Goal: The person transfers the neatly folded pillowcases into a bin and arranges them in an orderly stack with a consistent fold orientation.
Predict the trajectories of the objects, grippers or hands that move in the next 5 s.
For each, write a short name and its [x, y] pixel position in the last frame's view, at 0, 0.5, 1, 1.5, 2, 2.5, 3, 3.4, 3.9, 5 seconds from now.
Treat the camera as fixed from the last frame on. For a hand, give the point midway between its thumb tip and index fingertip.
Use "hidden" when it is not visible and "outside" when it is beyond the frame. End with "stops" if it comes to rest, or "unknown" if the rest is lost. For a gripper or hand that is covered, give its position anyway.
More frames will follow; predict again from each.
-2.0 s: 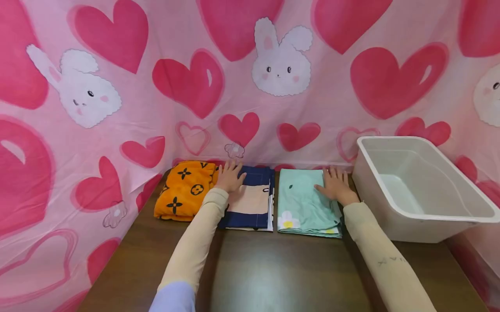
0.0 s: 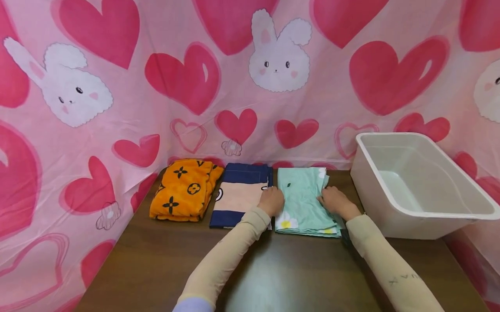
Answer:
left hand: [280, 200] [279, 202] [279, 205] [281, 202] [282, 200] [285, 199] [287, 197] [289, 194] [290, 192] [292, 190]
right hand: [322, 200] [323, 200] [323, 200] [323, 197] [322, 196] [322, 195] [323, 194] [323, 192] [324, 191] [325, 188]

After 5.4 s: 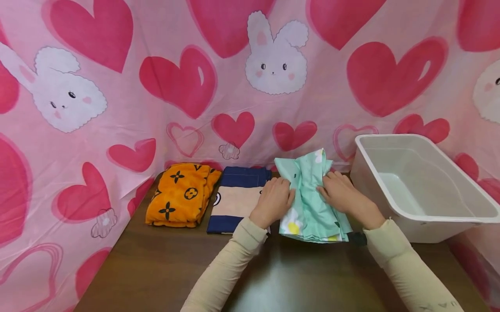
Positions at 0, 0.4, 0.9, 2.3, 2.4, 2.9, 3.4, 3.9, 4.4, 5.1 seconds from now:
mint green floral pillowcase: [309, 198] [310, 199] [311, 200] [320, 198] [322, 198] [326, 199] [330, 198] [332, 197] [339, 194] [343, 189]
left hand: [291, 193] [291, 193] [292, 195] [298, 195] [300, 195] [304, 195] [306, 194] [308, 193] [314, 191] [317, 184]
right hand: [323, 191] [325, 192] [325, 193] [336, 191] [339, 192] [343, 191] [348, 190] [351, 188] [356, 185] [360, 179]

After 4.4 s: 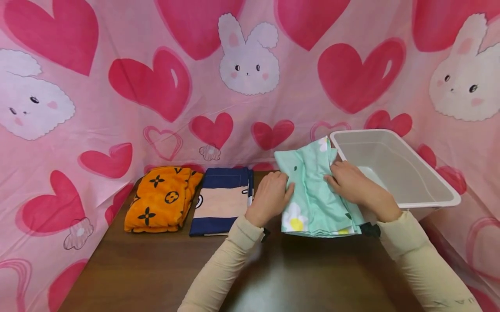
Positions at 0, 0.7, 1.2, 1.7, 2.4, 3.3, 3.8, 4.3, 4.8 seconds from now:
mint green floral pillowcase: [314, 189] [317, 184] [321, 182] [326, 179] [332, 171] [345, 166] [350, 163] [359, 162] [366, 162]
left hand: [291, 187] [293, 181] [296, 179] [299, 177] [304, 172] [316, 166] [322, 164] [330, 161] [336, 159]
right hand: [329, 180] [332, 174] [337, 173] [342, 169] [352, 161] [364, 154] [367, 149] [376, 147] [382, 144]

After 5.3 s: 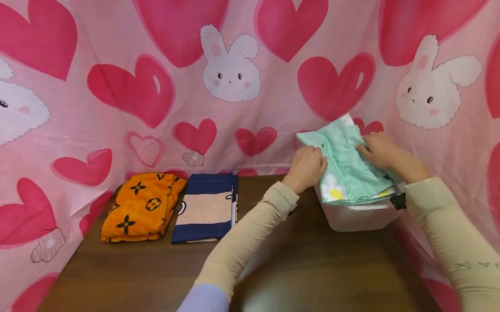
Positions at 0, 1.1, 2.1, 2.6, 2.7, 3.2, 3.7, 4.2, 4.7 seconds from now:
mint green floral pillowcase: [347, 163] [359, 164] [362, 168] [361, 170] [361, 171] [362, 172] [355, 187] stops
left hand: [323, 161] [338, 162] [345, 164] [343, 167] [343, 167] [343, 171] [341, 170] [319, 177] [279, 203]
right hand: [364, 149] [374, 149] [377, 154] [379, 157] [380, 158] [379, 162] [376, 164] [343, 165] [301, 185]

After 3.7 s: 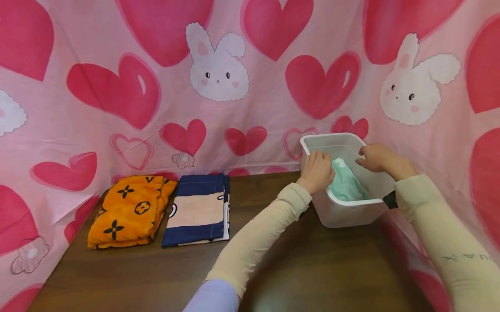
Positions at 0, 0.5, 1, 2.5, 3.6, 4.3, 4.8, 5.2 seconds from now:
left hand: [330, 167] [309, 175] [270, 202] [173, 208] [176, 209] [179, 213] stops
right hand: [363, 160] [331, 163] [291, 184] [225, 209] stops

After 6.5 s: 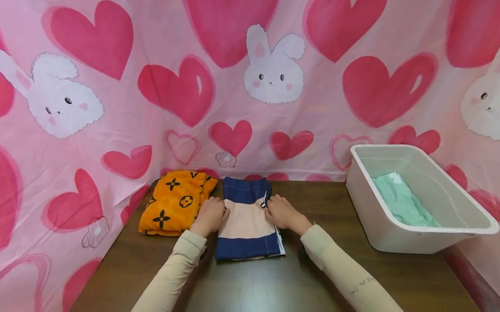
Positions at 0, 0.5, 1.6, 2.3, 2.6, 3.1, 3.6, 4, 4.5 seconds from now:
navy and beige striped pillowcase: [247, 219] [249, 220] [258, 220] [263, 218] [266, 218] [270, 219] [273, 219] stops
left hand: [224, 213] [228, 212] [236, 210] [240, 208] [244, 208] [247, 209] [249, 209] [250, 210] [253, 210]
right hand: [268, 214] [269, 215] [279, 215] [284, 211] [286, 210] [291, 210] [294, 210] stops

